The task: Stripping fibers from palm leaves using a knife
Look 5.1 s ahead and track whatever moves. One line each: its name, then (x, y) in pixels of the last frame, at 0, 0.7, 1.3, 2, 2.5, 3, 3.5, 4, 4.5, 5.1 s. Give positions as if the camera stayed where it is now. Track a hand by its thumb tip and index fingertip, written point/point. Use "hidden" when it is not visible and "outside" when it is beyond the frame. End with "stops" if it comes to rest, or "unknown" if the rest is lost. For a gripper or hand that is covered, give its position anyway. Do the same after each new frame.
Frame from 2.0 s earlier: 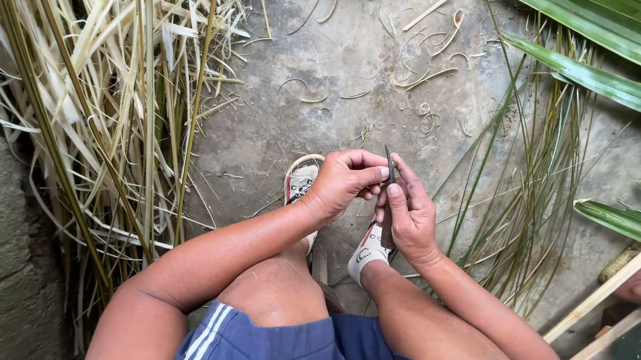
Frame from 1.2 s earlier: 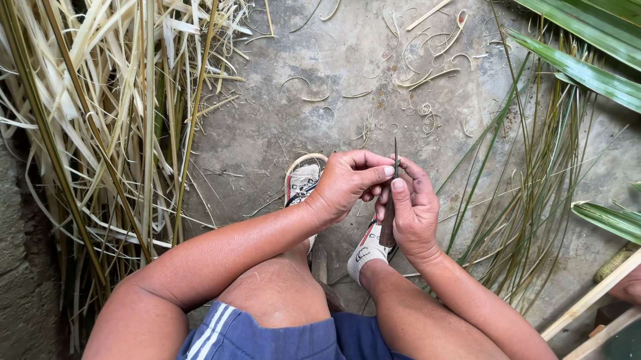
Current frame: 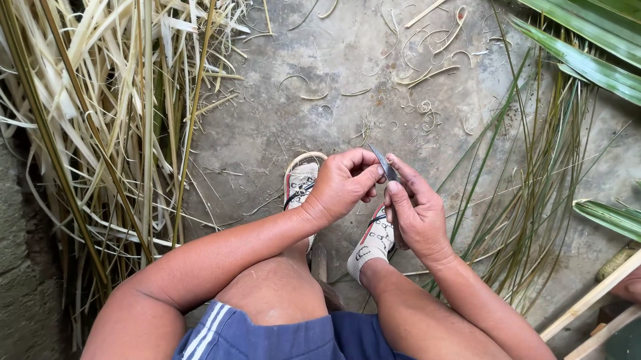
small knife with wooden handle: (392, 190) (396, 176) (410, 186) (415, 181) (387, 200) (387, 202) (398, 192) (459, 170) (416, 182) (413, 188)
long thin green palm strip: (383, 170) (383, 163) (387, 172) (367, 171) (372, 174) (371, 173) (371, 174) (361, 172) (367, 176) (339, 161)
left hand: (382, 168)/(385, 169) (384, 165)/(386, 162) (385, 172)/(385, 170) (361, 176)/(366, 176) (365, 177)/(370, 180) (364, 176)/(369, 180) (369, 173)/(374, 176) (355, 177)/(361, 178) (363, 180)/(368, 181) (346, 167)/(343, 154)
right hand: (394, 184)/(392, 155) (406, 164)/(415, 131) (393, 172)/(392, 166) (419, 157)/(401, 158) (379, 182)/(370, 172) (373, 184)/(370, 174) (387, 171)/(381, 166) (452, 141)/(452, 133) (408, 157)/(403, 155) (401, 189)/(408, 170)

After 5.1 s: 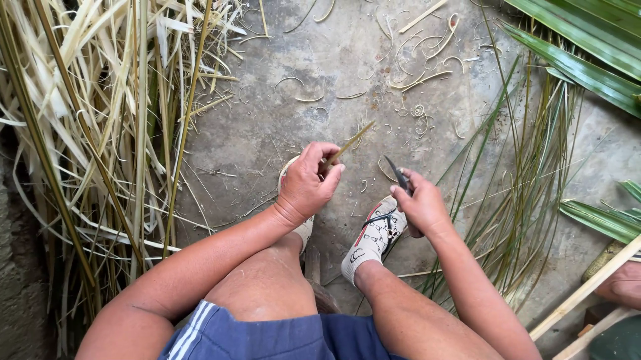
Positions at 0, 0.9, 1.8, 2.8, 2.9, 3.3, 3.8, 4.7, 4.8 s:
small knife with wooden handle: (406, 188) (390, 199) (415, 162) (379, 161) (378, 161) (373, 165) (372, 167) (368, 178) (367, 179)
long thin green palm strip: (333, 160) (347, 152) (374, 169) (363, 168) (361, 169) (358, 173) (355, 175) (351, 184) (351, 185)
left hand: (339, 166)/(337, 154) (345, 155)/(353, 142) (368, 172)/(376, 165) (360, 168)/(369, 162) (360, 169)/(368, 160) (357, 174)/(366, 169) (354, 175)/(363, 173) (351, 185)/(359, 183) (350, 185)/(359, 183)
right hand: (394, 190)/(401, 170) (391, 198)/(388, 199) (400, 159)/(399, 156) (369, 163)/(376, 170) (367, 165)/(376, 170) (366, 171)/(378, 175) (365, 172)/(373, 176) (361, 186)/(375, 188) (360, 186)/(373, 188)

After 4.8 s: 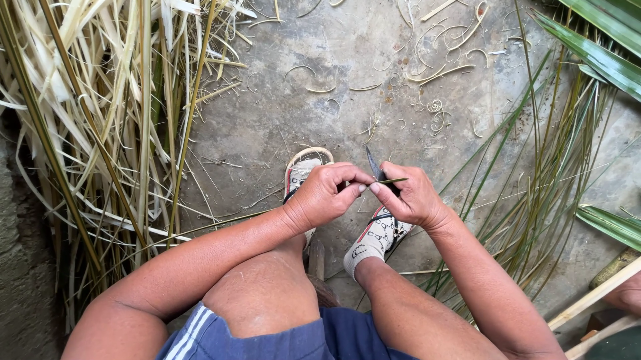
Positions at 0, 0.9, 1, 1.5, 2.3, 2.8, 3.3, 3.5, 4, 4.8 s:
small knife with wooden handle: (382, 179) (381, 182) (381, 183) (381, 181) (382, 180) (381, 179) (389, 177) (388, 180) (399, 176) (391, 181)
long thin green palm strip: (365, 185) (365, 187) (364, 186) (364, 186) (365, 182) (365, 182) (368, 182) (369, 184) (365, 172) (369, 168)
left hand: (364, 185)/(373, 184) (367, 188)/(376, 186) (365, 186)/(375, 185) (366, 187)/(373, 187) (365, 184)/(372, 184) (365, 181)/(374, 180) (377, 181)/(383, 185) (375, 184)/(381, 187) (364, 177)/(374, 163) (368, 174)/(367, 168)
right hand: (373, 186)/(387, 189) (373, 190)/(388, 193) (374, 187)/(389, 192) (373, 188)/(390, 194) (373, 186)/(388, 193) (372, 183)/(388, 190) (375, 183)/(394, 187) (373, 184)/(393, 190) (382, 182)/(387, 171) (389, 194)/(390, 186)

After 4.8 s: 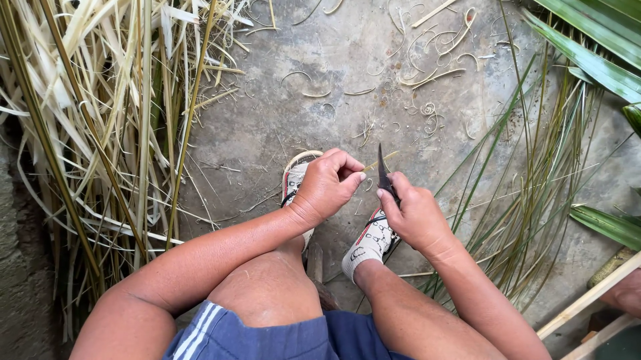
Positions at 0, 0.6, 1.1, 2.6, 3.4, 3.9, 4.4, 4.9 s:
small knife with wooden handle: (385, 182) (379, 187) (384, 185) (402, 188) (397, 203) (421, 166) (399, 166) (399, 166)
long thin green palm strip: (363, 170) (363, 171) (362, 175) (364, 181) (361, 152) (366, 158) (359, 158) (377, 156)
left hand: (362, 175)/(360, 170) (361, 177)/(362, 170) (361, 178)/(366, 172) (361, 185)/(364, 182) (360, 156)/(363, 149) (367, 158)/(380, 148) (365, 156)/(375, 142) (380, 160)/(387, 144)
right hand: (383, 195)/(384, 187) (384, 203)/(392, 201) (382, 200)/(388, 198) (372, 198)/(379, 197) (366, 218)/(373, 216) (390, 185)/(400, 154) (451, 193)/(457, 183) (416, 148)/(416, 121)

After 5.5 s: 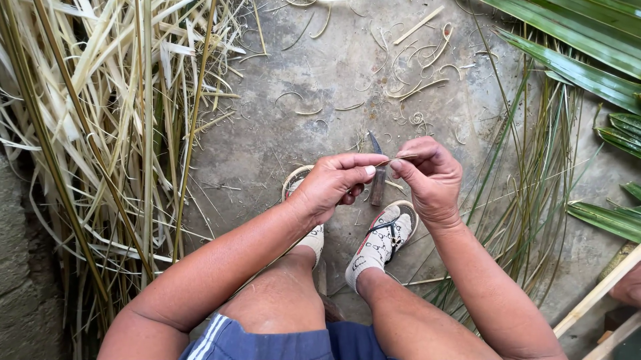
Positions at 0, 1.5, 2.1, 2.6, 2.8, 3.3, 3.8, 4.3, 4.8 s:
long thin green palm strip: (373, 167) (353, 174) (359, 181) (363, 175) (369, 170) (367, 169) (364, 176) (366, 169) (344, 188)
left hand: (373, 172)/(380, 158) (379, 118)/(362, 159) (389, 114)/(371, 156) (400, 113)/(409, 150) (399, 114)/(401, 137) (385, 104)/(386, 133) (383, 98)/(387, 126) (396, 122)/(402, 143) (380, 102)/(387, 123)
right hand: (392, 161)/(403, 155) (375, 195)/(383, 197) (362, 183)/(365, 174) (366, 178)/(373, 170) (373, 169)/(382, 162) (372, 168)/(374, 162) (367, 178)/(369, 168) (372, 171)/(374, 164) (349, 197)/(349, 185)

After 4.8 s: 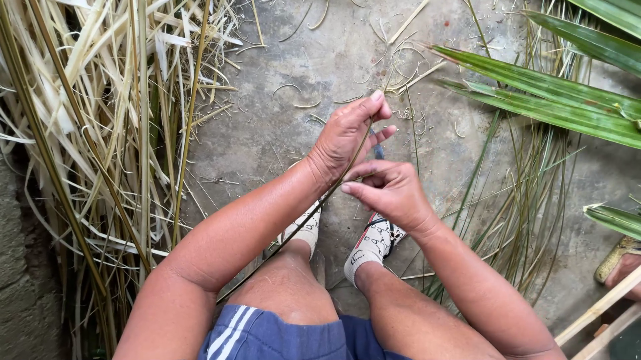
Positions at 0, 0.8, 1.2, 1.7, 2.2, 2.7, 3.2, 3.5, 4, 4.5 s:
long thin green palm strip: (342, 180) (344, 176) (362, 158) (341, 176) (363, 154) (341, 175) (351, 160) (345, 171) (360, 165) (339, 179)
left hand: (378, 92)/(384, 114) (369, 90)/(371, 122) (380, 97)/(381, 128) (368, 85)/(371, 110) (386, 106)/(387, 124) (366, 93)/(369, 109) (379, 107)/(381, 129) (373, 94)/(373, 115) (391, 118)/(392, 140) (374, 93)/(377, 112)
right hand: (346, 189)/(346, 177) (343, 182)/(349, 170) (365, 157)/(372, 149) (342, 180)/(347, 169) (357, 157)/(365, 147) (345, 177)/(350, 165) (352, 167)/(358, 156) (349, 176)/(354, 162) (353, 171)/(359, 159) (341, 183)/(348, 170)

